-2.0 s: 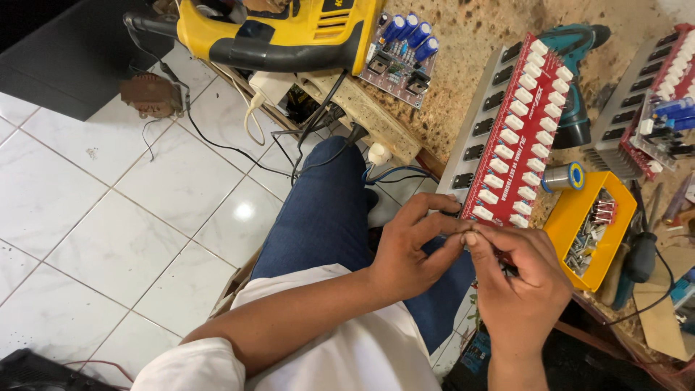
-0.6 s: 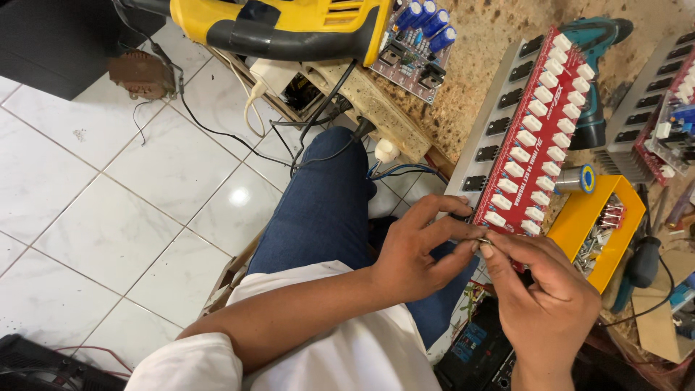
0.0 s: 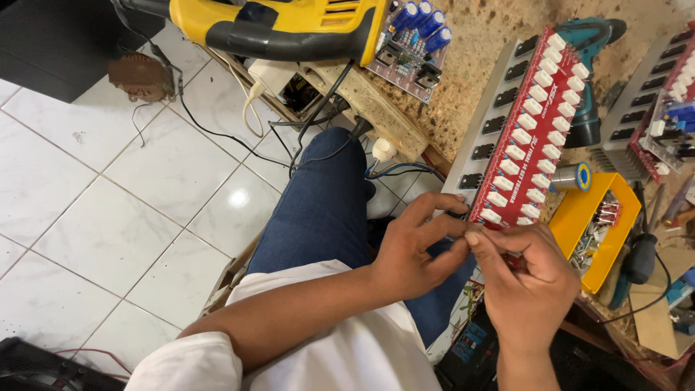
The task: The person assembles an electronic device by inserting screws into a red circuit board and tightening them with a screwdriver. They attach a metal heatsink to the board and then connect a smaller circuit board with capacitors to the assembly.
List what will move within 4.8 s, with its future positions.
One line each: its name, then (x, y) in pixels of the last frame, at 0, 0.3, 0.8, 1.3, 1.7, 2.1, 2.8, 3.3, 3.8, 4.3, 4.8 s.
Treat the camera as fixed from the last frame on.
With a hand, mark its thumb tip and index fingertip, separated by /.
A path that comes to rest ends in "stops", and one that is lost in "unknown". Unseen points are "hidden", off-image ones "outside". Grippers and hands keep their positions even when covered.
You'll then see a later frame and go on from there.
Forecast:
left hand: (466, 238)/(472, 230) (469, 238)/(477, 226) (470, 239)/(477, 228) (471, 239)/(477, 228) (468, 238)/(476, 228) (471, 238)/(475, 227) (468, 237)/(476, 228) (471, 238)/(476, 226) (469, 238)/(474, 228) (471, 239)/(476, 227) (473, 249)/(476, 213)
right hand: (471, 232)/(485, 237) (482, 241)/(490, 232) (485, 238)/(488, 236) (494, 238)/(497, 233) (496, 236)/(491, 234) (487, 240)/(490, 242) (488, 236)/(487, 232) (483, 238)/(488, 229) (485, 238)/(489, 235) (475, 242)/(503, 250) (567, 325)/(558, 231)

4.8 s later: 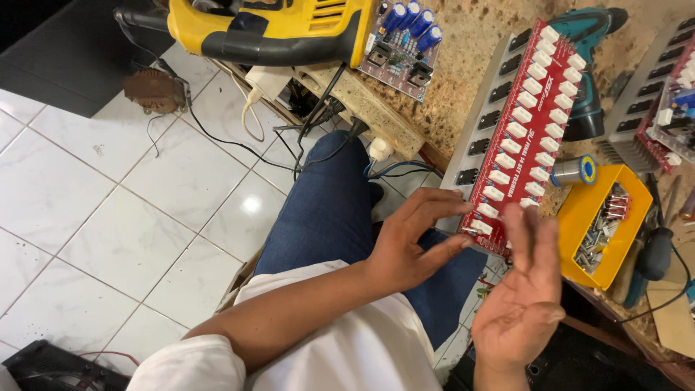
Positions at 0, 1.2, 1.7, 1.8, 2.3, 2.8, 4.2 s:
long red circuit board on heatsink: (518, 135) (527, 145) (533, 152) (532, 152) (536, 155) (513, 133) (513, 133)
small circuit board with blue capacitors: (401, 50) (401, 50) (401, 50) (401, 50) (401, 50) (405, 48) (595, 271)
left hand: (466, 243)/(467, 206) (477, 245)/(474, 205) (479, 247)/(477, 212) (479, 248)/(474, 212) (454, 239)/(478, 219) (416, 81)/(408, 62) (565, 257)/(565, 230)
right hand: (556, 313)/(549, 221) (577, 369)/(572, 298) (611, 377)/(634, 308) outside/(625, 327) (552, 345)/(546, 266) (493, 342)/(460, 306) (677, 306)/(675, 223)

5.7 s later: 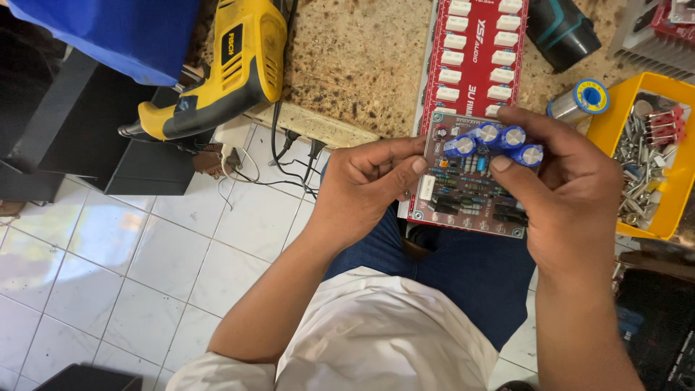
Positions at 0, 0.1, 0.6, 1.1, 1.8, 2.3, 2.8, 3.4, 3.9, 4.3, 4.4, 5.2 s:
long red circuit board on heatsink: (471, 92) (471, 92) (471, 92) (471, 92) (471, 92) (471, 92) (462, 91) (461, 92) (463, 91) (461, 90) (460, 89) (456, 93)
small circuit board with blue capacitors: (478, 174) (475, 175) (471, 176) (471, 179) (472, 177) (496, 181) (513, 178) (513, 177) (508, 178) (501, 180) (500, 179) (464, 177)
left hand: (422, 164)/(433, 146) (421, 164)/(433, 148) (420, 166)/(428, 150) (419, 165)/(428, 155) (415, 165)/(419, 145) (489, 239)/(482, 122) (499, 233)/(504, 141) (500, 231)/(517, 147) (495, 230)/(519, 149) (485, 228)/(515, 151) (483, 227)/(505, 127) (415, 213)/(408, 189)
right hand: (491, 159)/(506, 111) (489, 158)/(504, 112) (484, 158)/(495, 118) (484, 162)/(496, 122) (480, 161)/(490, 122) (546, 158)/(556, 101) (511, 231)/(507, 223) (515, 231)/(508, 220) (514, 229)/(506, 225) (507, 234)/(498, 222) (532, 232)/(511, 210) (500, 225)/(493, 210)

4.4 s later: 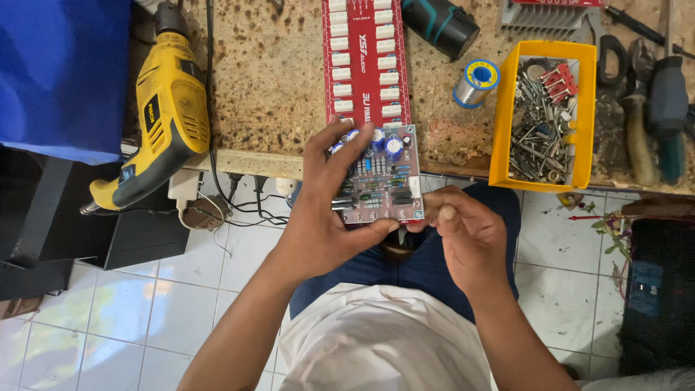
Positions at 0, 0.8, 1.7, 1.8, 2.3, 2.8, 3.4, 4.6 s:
long red circuit board on heatsink: (367, 99) (372, 103) (394, 70) (391, 71) (393, 71) (390, 63) (394, 66) (388, 72)
small circuit board with blue capacitors: (376, 175) (374, 178) (381, 30) (378, 33) (378, 27) (373, 8) (381, 10) (365, 17)
left hand: (390, 221)/(369, 129) (336, 222)/(328, 201) (350, 173)/(284, 95) (349, 173)/(276, 80) (339, 172)/(277, 66) (327, 159)/(280, 67) (343, 160)/(284, 58) (292, 74)/(279, 63)
right hand: (443, 213)/(426, 197) (426, 214)/(422, 201) (415, 156)/(488, 64) (414, 163)/(485, 66) (418, 162)/(473, 65) (416, 147)/(475, 56) (423, 144)/(488, 38) (405, 149)/(475, 47)

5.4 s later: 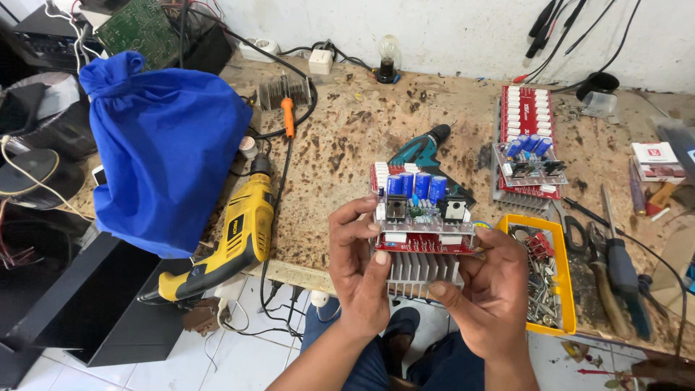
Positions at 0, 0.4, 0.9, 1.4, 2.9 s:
long red circuit board on heatsink: (418, 228) (417, 229) (418, 217) (413, 240) (391, 252)
small circuit board with blue capacitors: (424, 209) (424, 208) (421, 189) (427, 250) (371, 291)
left hand: (379, 253)/(376, 234) (350, 249)/(364, 212) (351, 266)/(353, 206) (388, 320)/(369, 267) (333, 334)/(342, 344)
right hand: (436, 285)/(481, 234) (437, 285)/(488, 227) (440, 261)/(502, 205) (442, 320)/(477, 279) (387, 352)/(425, 328)

